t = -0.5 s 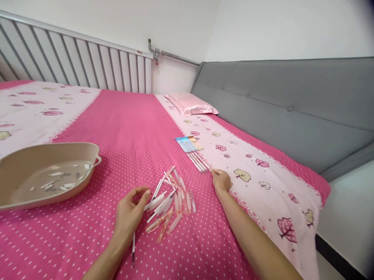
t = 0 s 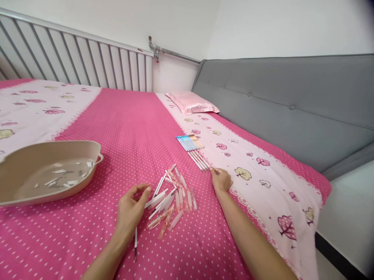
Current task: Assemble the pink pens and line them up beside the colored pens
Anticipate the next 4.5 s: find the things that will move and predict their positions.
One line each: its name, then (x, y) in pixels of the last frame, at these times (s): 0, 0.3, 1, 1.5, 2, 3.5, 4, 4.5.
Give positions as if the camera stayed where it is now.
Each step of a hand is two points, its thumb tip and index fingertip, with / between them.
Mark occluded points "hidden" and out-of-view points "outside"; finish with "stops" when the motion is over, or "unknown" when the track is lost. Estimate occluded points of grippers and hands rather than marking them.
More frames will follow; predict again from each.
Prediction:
pink pen barrel piece: hidden hidden hidden hidden hidden (183, 174) (179, 179) (176, 180)
left hand: (153, 187)/(149, 187) (149, 186)/(146, 185) (143, 185)/(142, 183) (155, 198)/(152, 193) (163, 206)/(165, 197) (162, 205)/(166, 198) stops
right hand: (212, 168)/(212, 169) (219, 169)/(217, 168) (225, 175)/(223, 173) (191, 175)/(192, 168) (166, 186)/(165, 175) (190, 176)/(188, 175) (185, 180)/(177, 175) (189, 183)/(182, 178)

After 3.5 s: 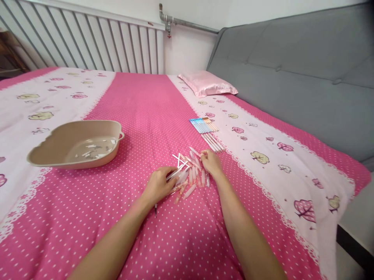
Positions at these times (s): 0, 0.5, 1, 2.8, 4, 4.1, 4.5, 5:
white pen refill: (155, 206) (155, 206) (155, 206) (151, 194) (175, 143) (174, 143) (165, 147) (159, 160)
pink pen front barrel: hidden hidden hidden hidden (174, 169) (174, 169) (171, 169) (166, 171)
pink pen barrel piece: (195, 152) (191, 156) stops
right hand: (202, 155)/(199, 154) (196, 158)/(189, 154) (200, 161)/(193, 157) (158, 200)/(156, 193) (185, 147)/(190, 118) (183, 148)/(188, 119) (175, 155)/(176, 127) (176, 156)/(162, 145)

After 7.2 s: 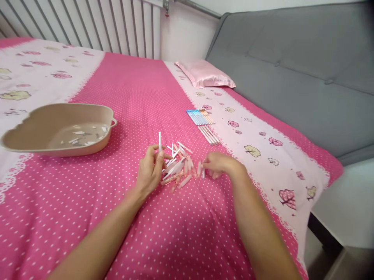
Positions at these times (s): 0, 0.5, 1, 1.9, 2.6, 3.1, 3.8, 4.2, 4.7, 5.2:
white pen refill: (160, 142) (160, 142) (158, 141) (150, 139) (178, 150) (180, 150) (179, 151) (179, 151) (179, 153) (178, 154)
pink pen front barrel: (161, 156) (160, 155) (158, 153) (154, 151) (171, 160) (174, 160) stops
pink pen rear barrel: hidden hidden hidden (179, 160) (198, 125) (196, 128) (190, 131) (191, 131) (186, 135) (185, 139)
left hand: (164, 152)/(164, 149) (164, 152)/(164, 150) (162, 151)/(163, 148) (158, 148)/(156, 144) (176, 160)/(177, 160) (177, 162)/(178, 162) stops

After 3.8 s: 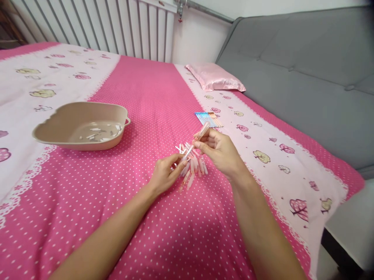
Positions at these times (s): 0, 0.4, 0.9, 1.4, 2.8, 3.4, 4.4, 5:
pink pen rear barrel: (202, 131) (202, 131) (198, 135) (196, 139) stops
right hand: (195, 143)/(195, 139) (195, 142)/(194, 138) (191, 147)/(190, 141) (189, 150)/(188, 146) stops

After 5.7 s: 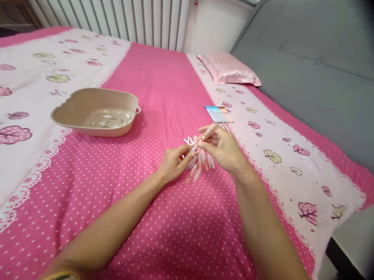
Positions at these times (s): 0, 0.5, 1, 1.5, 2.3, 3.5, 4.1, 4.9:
right hand: (198, 142)/(199, 135) (199, 143)/(198, 128) (198, 143)/(198, 132) (196, 142)/(199, 137) (199, 142)/(197, 127) stops

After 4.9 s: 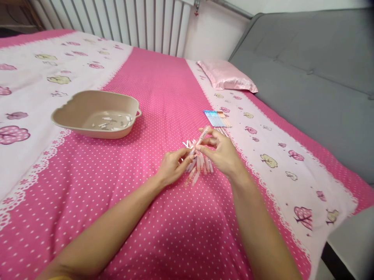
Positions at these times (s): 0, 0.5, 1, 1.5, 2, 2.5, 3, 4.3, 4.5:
pink pen rear barrel: (203, 135) (203, 136) (203, 135) (202, 134) (201, 147) (195, 148) hidden (198, 144) (201, 134)
left hand: (194, 156)/(194, 157) (194, 157)/(194, 157) (194, 157)/(194, 158) (193, 155)/(193, 158) (187, 147)/(186, 156) (173, 131)/(175, 163) (163, 130)/(163, 175) (199, 167)/(191, 173) (199, 158)/(197, 165)
right hand: (196, 145)/(199, 129) (197, 147)/(198, 129) (196, 145)/(197, 130) (190, 144)/(189, 135) (192, 153)/(195, 150) (208, 129)/(196, 151) (209, 131)/(191, 171) (196, 153)/(197, 147) (195, 145)/(196, 140)

